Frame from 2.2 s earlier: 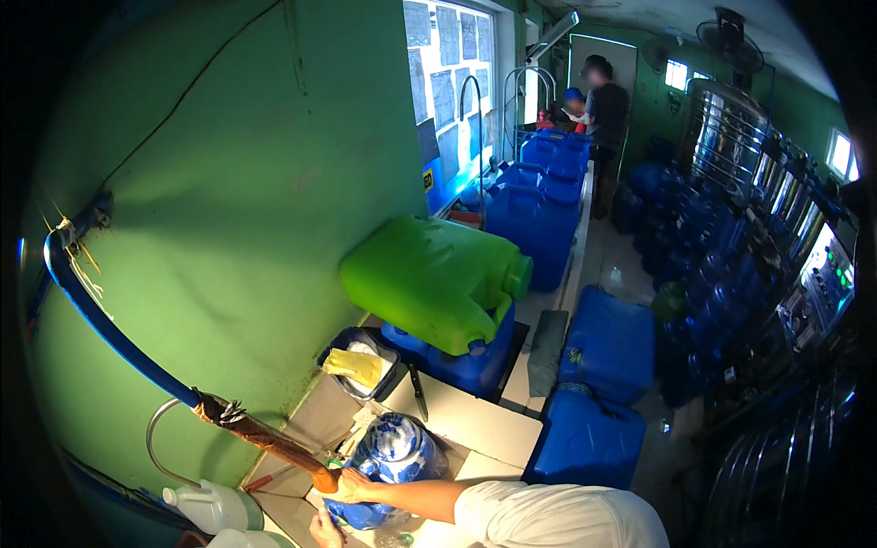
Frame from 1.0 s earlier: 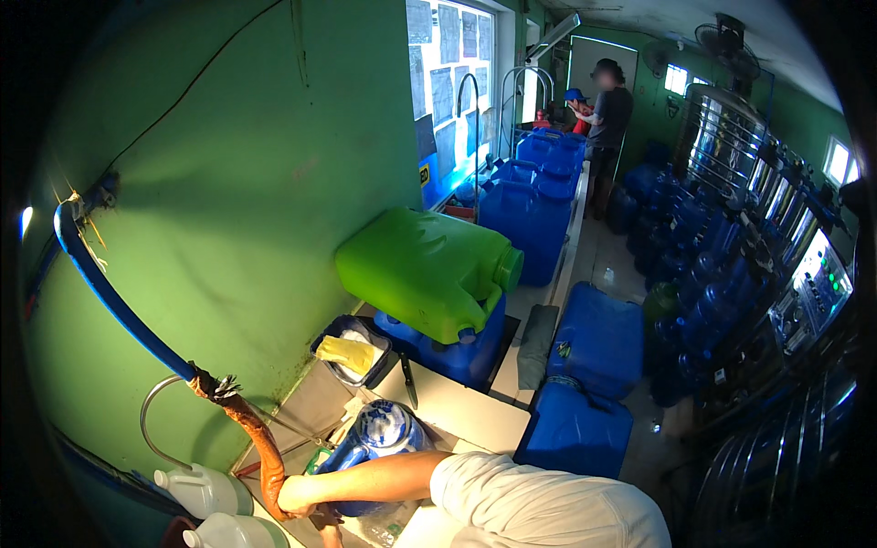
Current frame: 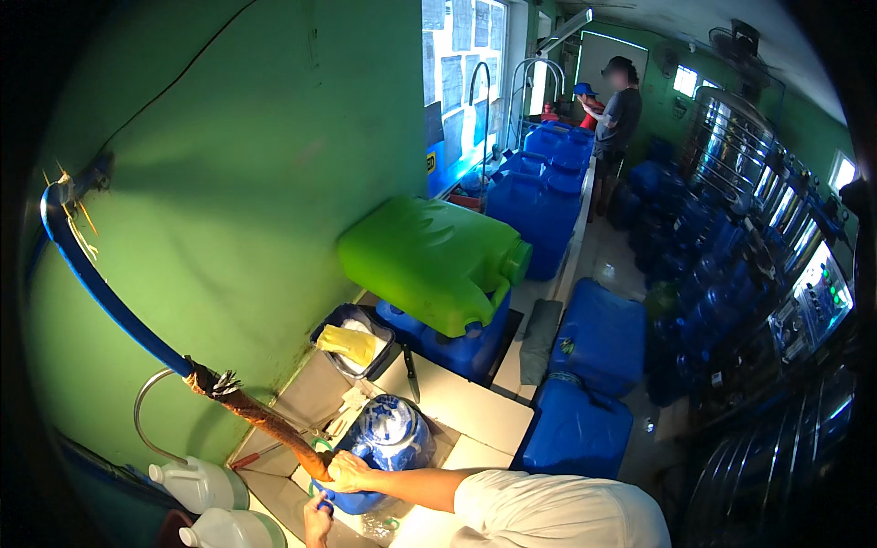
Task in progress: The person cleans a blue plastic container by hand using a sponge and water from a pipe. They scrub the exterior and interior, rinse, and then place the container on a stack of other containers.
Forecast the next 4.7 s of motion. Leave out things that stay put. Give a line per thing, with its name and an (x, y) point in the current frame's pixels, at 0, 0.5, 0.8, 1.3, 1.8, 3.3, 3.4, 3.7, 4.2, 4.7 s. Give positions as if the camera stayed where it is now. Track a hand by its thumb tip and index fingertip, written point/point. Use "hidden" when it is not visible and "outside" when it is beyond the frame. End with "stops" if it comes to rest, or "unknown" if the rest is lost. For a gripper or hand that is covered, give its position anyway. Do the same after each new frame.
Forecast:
blue plastic water container: (373, 460) (372, 456) (377, 456) (377, 461) (369, 463) (345, 476) (342, 473) (341, 472) (337, 473) (345, 470)
orange cloth hose sleeve: (267, 421) (262, 431) (277, 410) (283, 391) (284, 381) (285, 389) (282, 386) (284, 382) (300, 369) (298, 401)
round blue screw lid: (389, 421) (389, 421) (389, 421) (389, 421) (389, 421) (335, 427) (332, 424) (329, 430) (328, 434) (341, 430)
left hand: (328, 510)/(331, 499) (331, 499)/(314, 484) (322, 487)/(323, 482) (327, 481)/(323, 479) (332, 478)/(330, 474) (337, 460)/(324, 470) (336, 459)/(323, 469) (334, 458)/(321, 469) (312, 452)/(310, 464) (317, 458)/(316, 467)
right hand: (321, 480)/(335, 475) (308, 497)/(306, 493) (311, 496)/(309, 490) (311, 483)/(313, 475) (321, 443)/(324, 433) (335, 436)/(337, 437) (335, 435)/(337, 435) (343, 430)/(348, 432) (368, 435)/(371, 431) (358, 491)/(367, 481)

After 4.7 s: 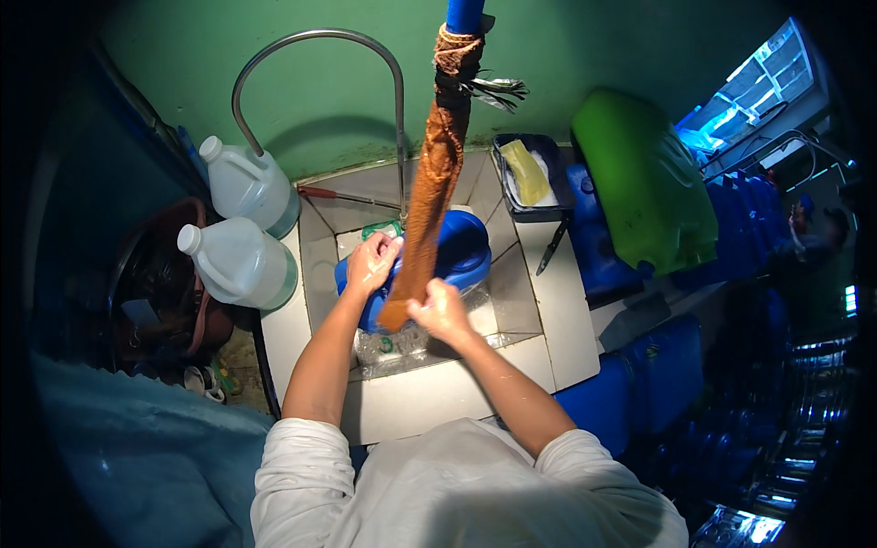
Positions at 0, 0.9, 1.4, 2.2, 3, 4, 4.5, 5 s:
blue plastic water container: (415, 274) (435, 295) (405, 295) (404, 298) (397, 295) (410, 301) (408, 292) (407, 287)
orange cloth hose sleeve: (436, 178) (434, 187) (445, 179) (442, 178) (401, 183) (461, 173) (466, 155) (469, 154)
round blue screw lid: (459, 238) (484, 277) (455, 250) (459, 257) (450, 246) (465, 247) (472, 247) (474, 320)
left hand: (402, 243)/(388, 249) (435, 296)/(435, 269) (400, 291)/(390, 271) (405, 291)/(390, 274) (394, 291)/(375, 277) (410, 297)/(392, 283) (411, 289)/(392, 277) (410, 282)/(392, 271)
right hand: (412, 303)/(427, 301) (345, 301)/(360, 281) (397, 284)/(409, 269) (392, 288)/(400, 274) (422, 247)/(448, 230) (415, 247)/(419, 244) (411, 253)/(414, 241) (445, 267)/(453, 256)

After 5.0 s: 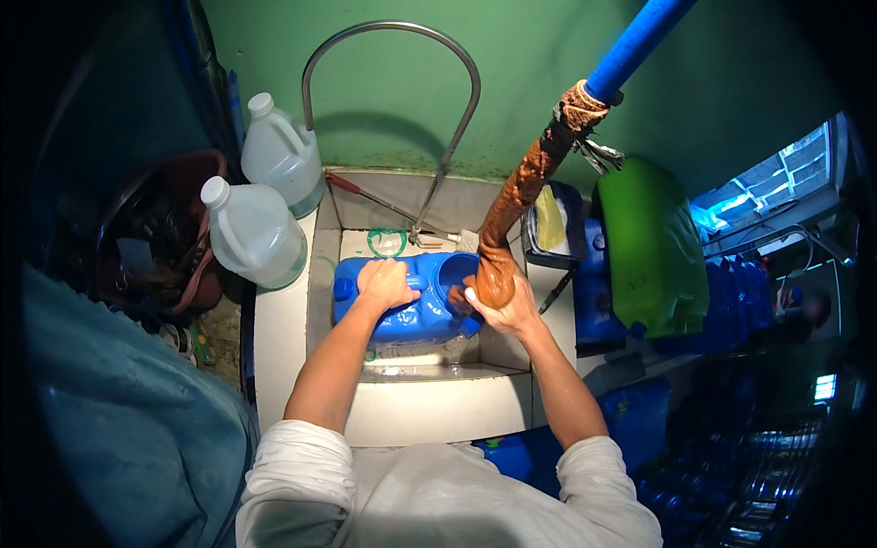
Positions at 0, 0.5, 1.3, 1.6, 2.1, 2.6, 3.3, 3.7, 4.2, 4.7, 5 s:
blue plastic water container: (411, 300) (414, 301) (406, 317) (410, 301) (405, 315) (416, 308) (488, 281) (528, 310) (534, 332) (516, 326) (509, 316)
orange cloth hose sleeve: (521, 192) (526, 176) (509, 192) (488, 204) (501, 203) (513, 191) (537, 161) stops
left hand: (416, 296)/(399, 281) (416, 301)/(401, 286) (388, 324)/(380, 298) (304, 294)/(286, 286) (399, 314)/(366, 300) (444, 276)/(418, 294) (409, 211)/(410, 198) (424, 308)/(433, 300) (422, 318)/(425, 319) (406, 314)/(406, 319) (392, 299)/(399, 303)
right hand: (464, 291)/(472, 282) (473, 272)/(481, 265) (510, 267)/(504, 265) (511, 290)/(501, 280) (480, 283)/(501, 274) (466, 288)/(495, 263) (552, 304)/(557, 230) (635, 355)/(612, 261) (637, 370)/(630, 291) (627, 364)/(620, 287) (630, 359)/(625, 286)

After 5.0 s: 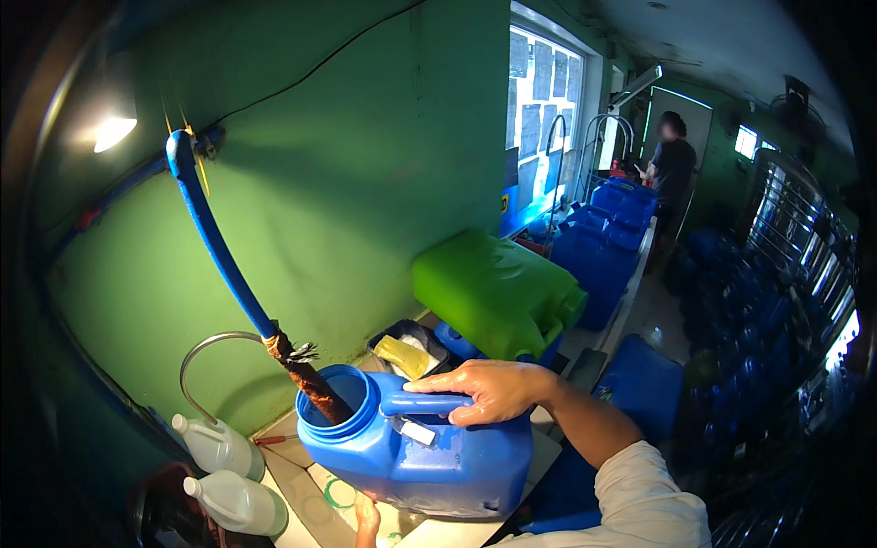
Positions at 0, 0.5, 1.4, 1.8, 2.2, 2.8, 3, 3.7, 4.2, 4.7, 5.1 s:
blue plastic water container: (418, 444) (426, 444) (390, 439) (418, 424) (437, 412) (416, 410) (419, 410) (358, 459) (373, 476) stops
orange cloth hose sleeve: (307, 378) (307, 378) (307, 378) (307, 378) (307, 378) (307, 378) (307, 378) (307, 378) (284, 417) (278, 424) (290, 416)
left hand: (363, 490)/(372, 489) (316, 409)/(321, 373) (236, 393)/(257, 389) (248, 392)/(281, 389) (343, 453)/(365, 442) (408, 449)/(426, 433) (391, 467)/(410, 451) (349, 469)/(324, 483) (404, 454)/(381, 443) (414, 454)/(405, 441) (409, 455)/(397, 438)
right hand: (453, 418)/(406, 384) (530, 390)/(514, 403) (536, 441)/(502, 460) (543, 436)/(524, 443) (580, 408)/(567, 356) (457, 479)/(421, 358) (520, 443)/(493, 349) (425, 382)/(417, 362) (315, 436)/(311, 434) (298, 445)/(288, 440) (308, 447)/(298, 442)

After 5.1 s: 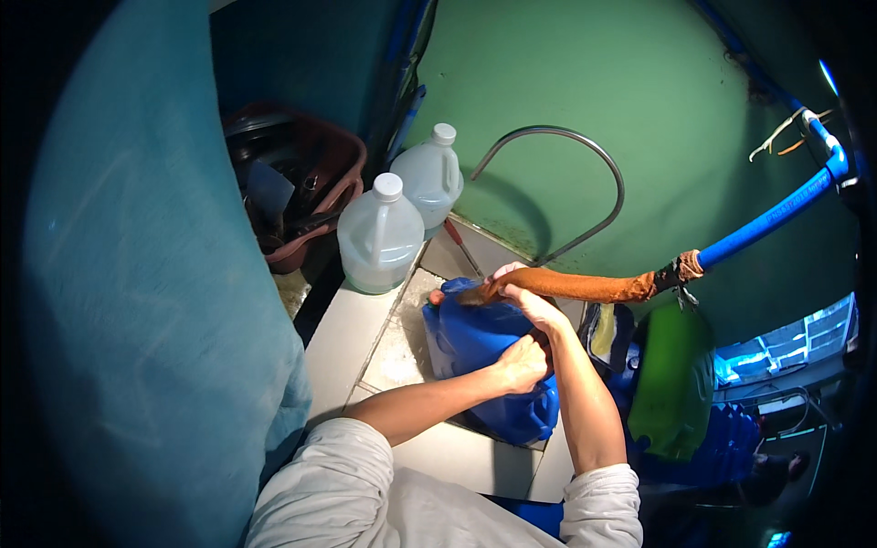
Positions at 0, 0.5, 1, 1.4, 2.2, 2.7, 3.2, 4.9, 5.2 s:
blue plastic water container: (491, 359) (502, 355) (502, 345) (501, 343) (500, 373) (501, 378) (576, 358) (580, 386) (614, 426)
orange cloth hose sleeve: (582, 288) (612, 321) (614, 307) (593, 298) (572, 263) (583, 292) (647, 283) stops
left hand: (526, 384)/(536, 364) (501, 313)/(494, 283) (484, 325)/(456, 314) (471, 330)/(440, 319) (488, 368)/(470, 344) (492, 360)/(489, 330) (596, 326)/(577, 283) (574, 241)/(577, 238) (519, 311)/(523, 294)
right hand: (499, 289)/(496, 275) (508, 312)/(515, 298) (566, 361)/(573, 353) (567, 341)/(565, 331) (495, 269)/(476, 270) (475, 337)/(494, 342) (585, 423)/(573, 420) (552, 491)/(546, 476) (625, 540)/(646, 521)

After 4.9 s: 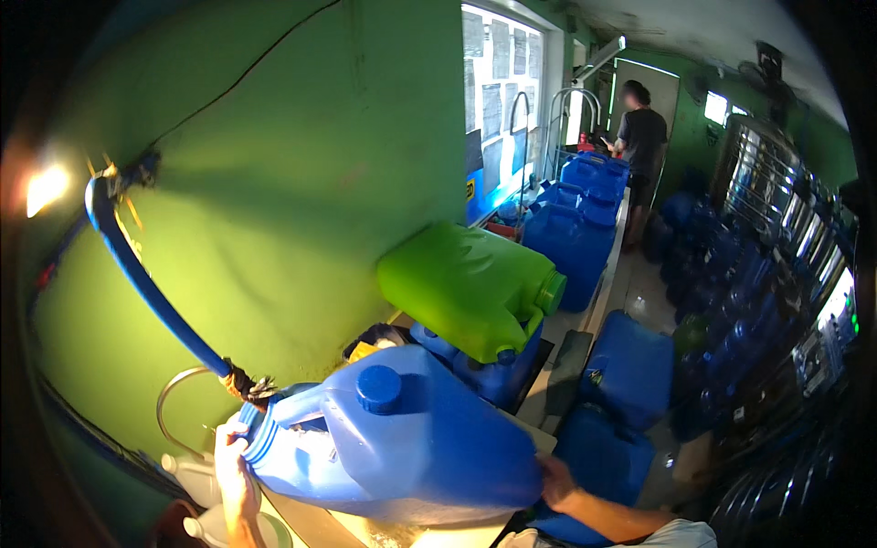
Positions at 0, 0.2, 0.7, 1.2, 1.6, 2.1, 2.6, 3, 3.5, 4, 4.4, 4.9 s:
blue plastic water container: (391, 441) (444, 420) (426, 411) (431, 416) (452, 421) (444, 436) (443, 434) (449, 431) (457, 437) stops
orange cloth hose sleeve: (247, 388) (247, 388) (247, 388) (247, 388) (247, 388) (247, 388) (295, 421) (286, 421) (293, 441) (303, 429) (285, 413) (282, 407)
left hand: (235, 432)/(240, 420) (311, 466)/(307, 449) (391, 443)/(401, 431) (377, 462)/(396, 450) (374, 438)/(331, 441) (376, 471)/(355, 457) (366, 461)/(373, 456) (346, 467)/(348, 458) (377, 474)/(382, 472) (368, 482)/(383, 480) (355, 479)/(356, 473) (392, 482)/(392, 472)
right hand: (529, 457)/(515, 454) (602, 419)/(597, 376) (567, 456)/(552, 316) (646, 375)/(602, 299) (625, 351)/(601, 337) (527, 407)/(510, 356) (534, 397)/(523, 353) (545, 391)/(529, 351) (553, 389)/(537, 356) (535, 417)/(528, 385) (533, 420)/(527, 390) (532, 421)/(523, 390)

